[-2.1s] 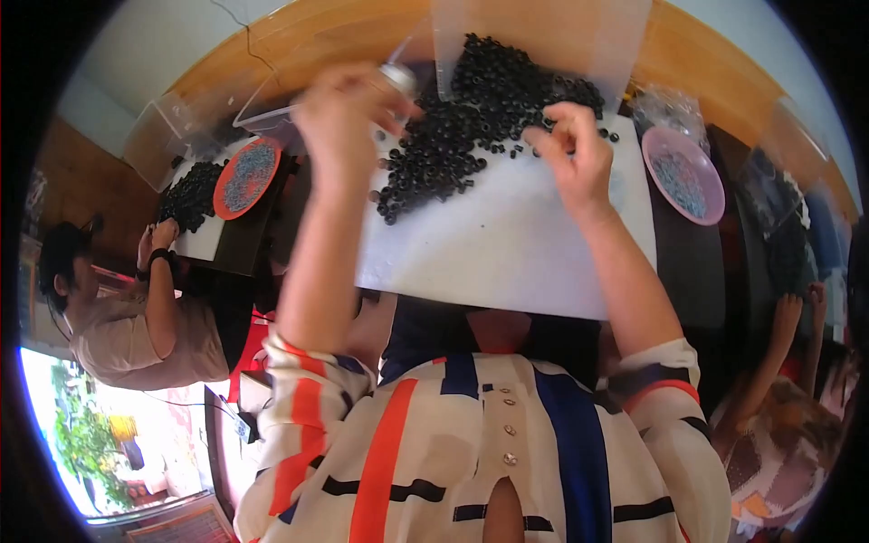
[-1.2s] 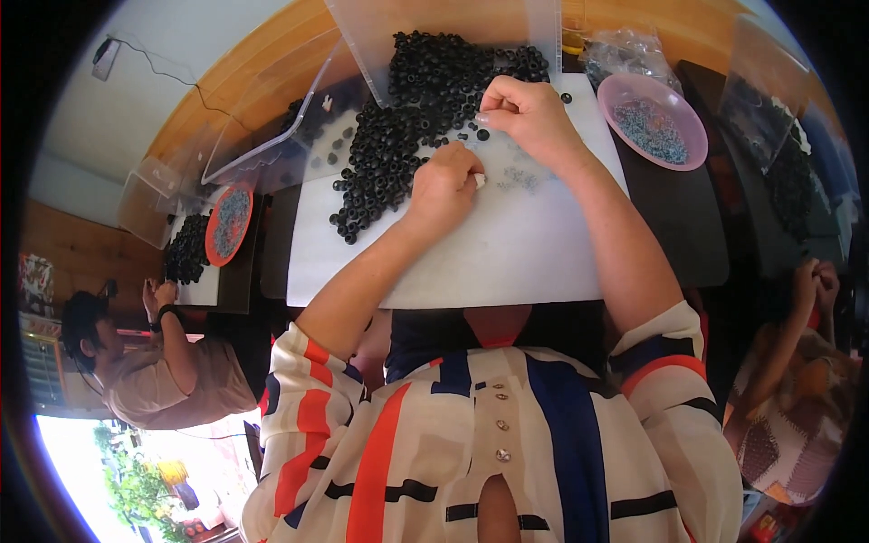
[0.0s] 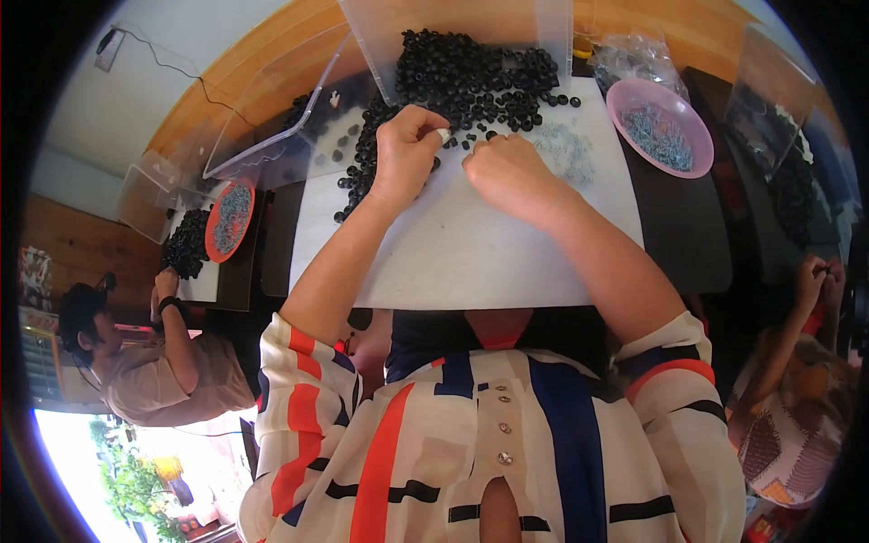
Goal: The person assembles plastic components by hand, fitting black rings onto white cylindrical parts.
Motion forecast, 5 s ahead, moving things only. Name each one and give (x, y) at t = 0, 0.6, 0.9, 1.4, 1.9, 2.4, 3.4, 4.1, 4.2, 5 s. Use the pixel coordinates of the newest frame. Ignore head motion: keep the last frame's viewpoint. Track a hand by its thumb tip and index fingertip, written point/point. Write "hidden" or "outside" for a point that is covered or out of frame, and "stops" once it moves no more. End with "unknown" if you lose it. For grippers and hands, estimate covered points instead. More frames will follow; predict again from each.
black plastic ring: hidden hidden hidden (492, 117) (471, 159) (454, 150) (460, 159) (435, 147) (427, 144) (424, 144)
left hand: (440, 135)/(441, 128) (473, 141)/(481, 133) (485, 137)/(488, 129) (488, 134)/(483, 127) (464, 166)/(468, 163) (445, 157)/(454, 153) (453, 164)/(461, 155) (433, 150)/(437, 147) (425, 147)/(431, 143) (420, 147)/(425, 145)
right hand: (484, 175)/(485, 176) (514, 115)/(511, 109) (515, 107)/(516, 99) (511, 107)/(512, 99) (473, 150)/(469, 144) (469, 159)/(462, 137) (468, 165)/(468, 146) (470, 154)/(463, 134) (484, 149)/(475, 135) (473, 155)/(470, 148)

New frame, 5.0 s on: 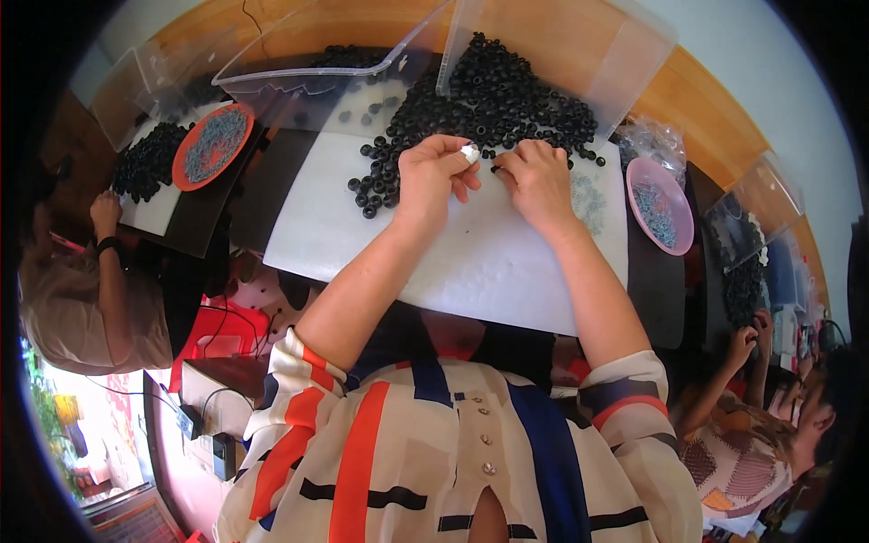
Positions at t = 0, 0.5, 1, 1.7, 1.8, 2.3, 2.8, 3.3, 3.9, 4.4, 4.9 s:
black plastic ring: (472, 147) (475, 148) (480, 155) (483, 157) (483, 161) (498, 177) stops
left hand: (469, 148)/(471, 148) (471, 152)/(474, 150) (476, 159)/(481, 152) (478, 162)/(482, 155) (478, 165)/(483, 158) (492, 182)/(495, 178) (492, 177)/(497, 175) (489, 177)/(491, 176) stops
right hand: (501, 173)/(502, 166) (499, 179)/(494, 175) (499, 190)/(493, 186) (498, 191)/(499, 182) (496, 196)/(495, 186) (510, 159)/(509, 160) (501, 168)/(505, 171) (508, 173)/(511, 170) (510, 183)/(509, 173) (509, 178)/(512, 175) (492, 187)/(502, 172)

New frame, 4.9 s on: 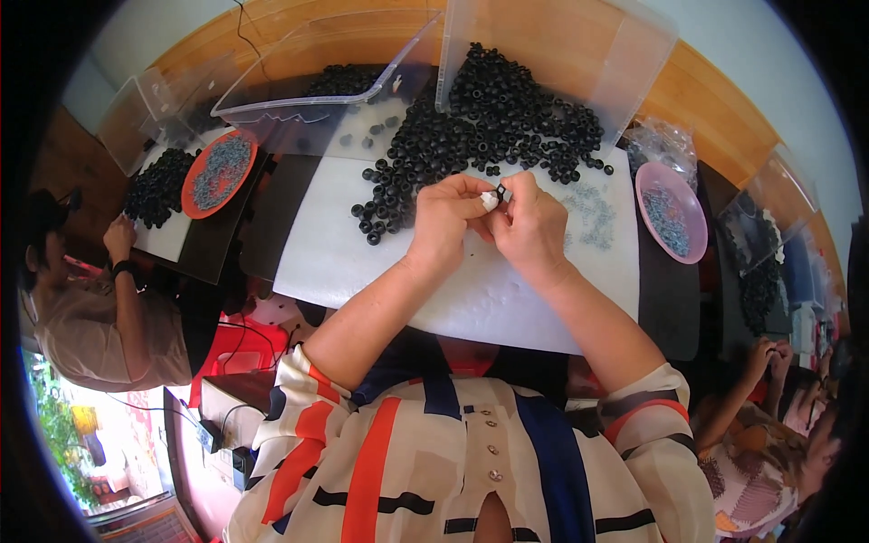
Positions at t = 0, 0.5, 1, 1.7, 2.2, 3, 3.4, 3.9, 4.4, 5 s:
black plastic ring: hidden hidden hidden hidden hidden hidden (500, 216) (510, 200) (505, 196) (504, 193)
left hand: (490, 195)/(492, 193) (498, 200)/(504, 204) (497, 206)/(501, 211) (358, 77)/(359, 56) (443, 179)/(449, 169) (467, 152)/(474, 144) (488, 217)/(501, 209) (502, 208)/(503, 197) (497, 197)/(501, 193) (490, 188)/(500, 185)
right hand: (496, 205)/(504, 190) (497, 203)/(509, 192) (496, 209)/(513, 209) (570, 150)/(581, 146) (519, 198)/(516, 196) (535, 189)/(530, 183) (526, 195)/(524, 188) (523, 193)/(525, 187) (518, 196)/(516, 190) (507, 201)/(514, 183)

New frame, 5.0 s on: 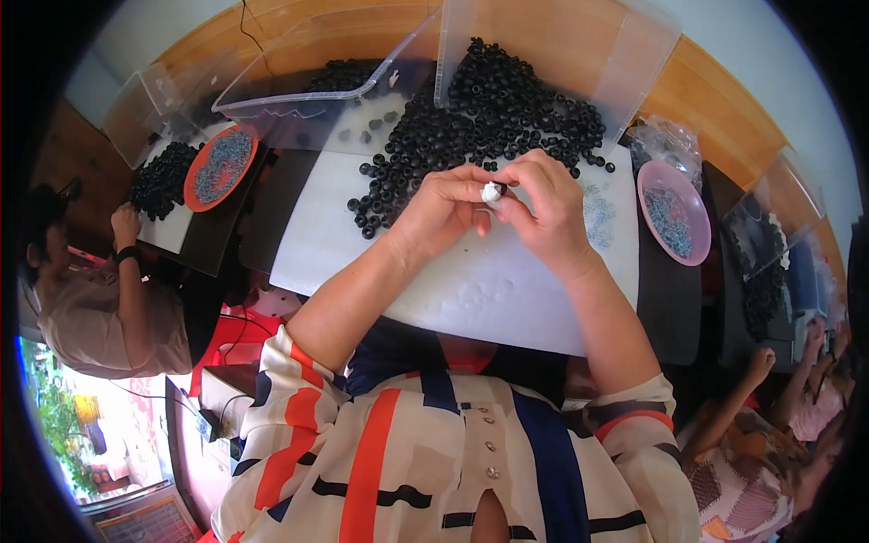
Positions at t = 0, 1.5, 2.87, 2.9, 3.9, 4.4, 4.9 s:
black plastic ring: (500, 189) (458, 151) (467, 151) (468, 151) (474, 157) (496, 179) (492, 181)
left hand: (486, 184)/(497, 181) (453, 152)/(459, 149) (465, 156)/(467, 155) (464, 156)/(467, 155) (467, 160)/(472, 155) (491, 183)/(493, 176) (490, 185)/(496, 178)
right hand: (503, 197)/(509, 179) (504, 183)/(501, 169) (497, 165)/(492, 162) (496, 166)/(491, 162) (498, 211)/(494, 205) (511, 168)/(511, 165) (500, 172)/(497, 170)

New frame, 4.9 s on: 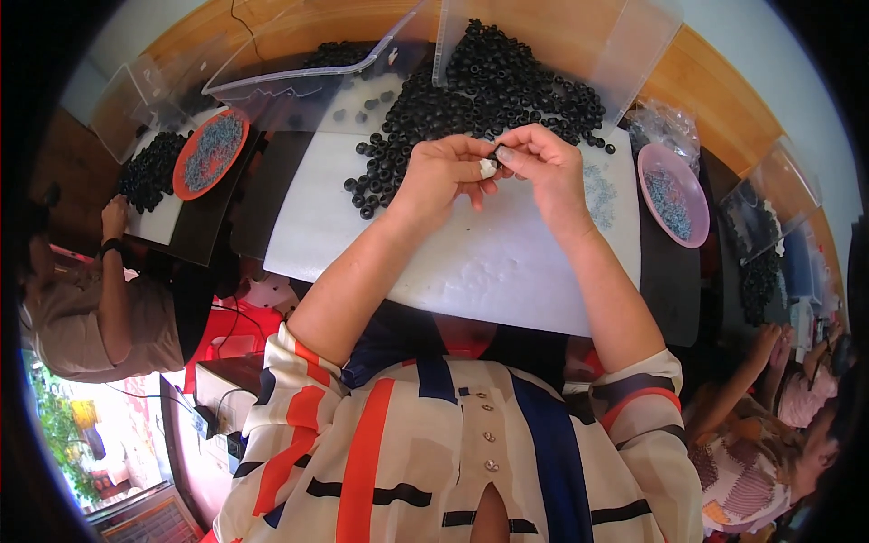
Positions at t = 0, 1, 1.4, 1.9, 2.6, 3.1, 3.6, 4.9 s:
black plastic ring: (494, 159) (496, 159) (494, 163) (491, 161) (494, 167) (492, 164) (497, 166) (501, 177)
left hand: (492, 163)/(498, 156) (491, 161)/(495, 155) (489, 163)/(493, 158) (485, 164)/(487, 157) (488, 169)/(488, 164) (484, 167)/(486, 162) (485, 163)/(494, 162) (495, 173)/(500, 184)
right hand: (503, 150)/(500, 148) (508, 147)/(504, 141) (500, 153)/(501, 152) (500, 156)/(503, 154) (509, 161)/(508, 158) (500, 172)/(502, 162) (492, 170)/(507, 167) (489, 177)/(513, 181)

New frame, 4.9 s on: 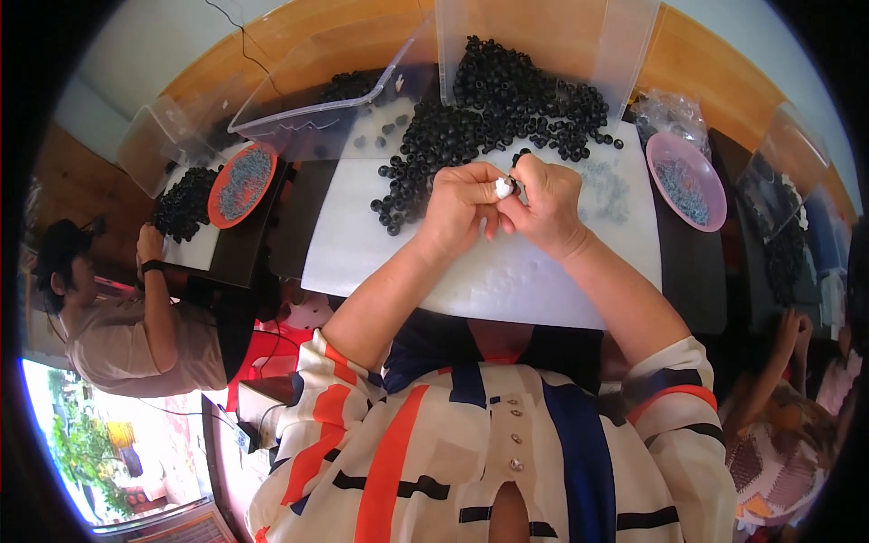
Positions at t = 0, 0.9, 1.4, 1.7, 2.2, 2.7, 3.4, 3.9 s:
black plastic ring: hidden hidden hidden (528, 155) (528, 155) (507, 184) (510, 188) (521, 182)
left hand: (506, 181)/(512, 191) (506, 183)/(513, 194) (495, 168)/(502, 177) (326, 48)/(328, 51) (499, 157)/(513, 153) (491, 185)/(505, 181) (493, 191)/(510, 184) (507, 188)/(519, 179)
right hand: (501, 186)/(523, 187) (502, 188)/(523, 189) (498, 183)/(518, 172) (553, 125)/(571, 123) (551, 148)/(552, 147) (559, 152)/(554, 149) (546, 166)/(538, 163) (547, 172)/(540, 168)

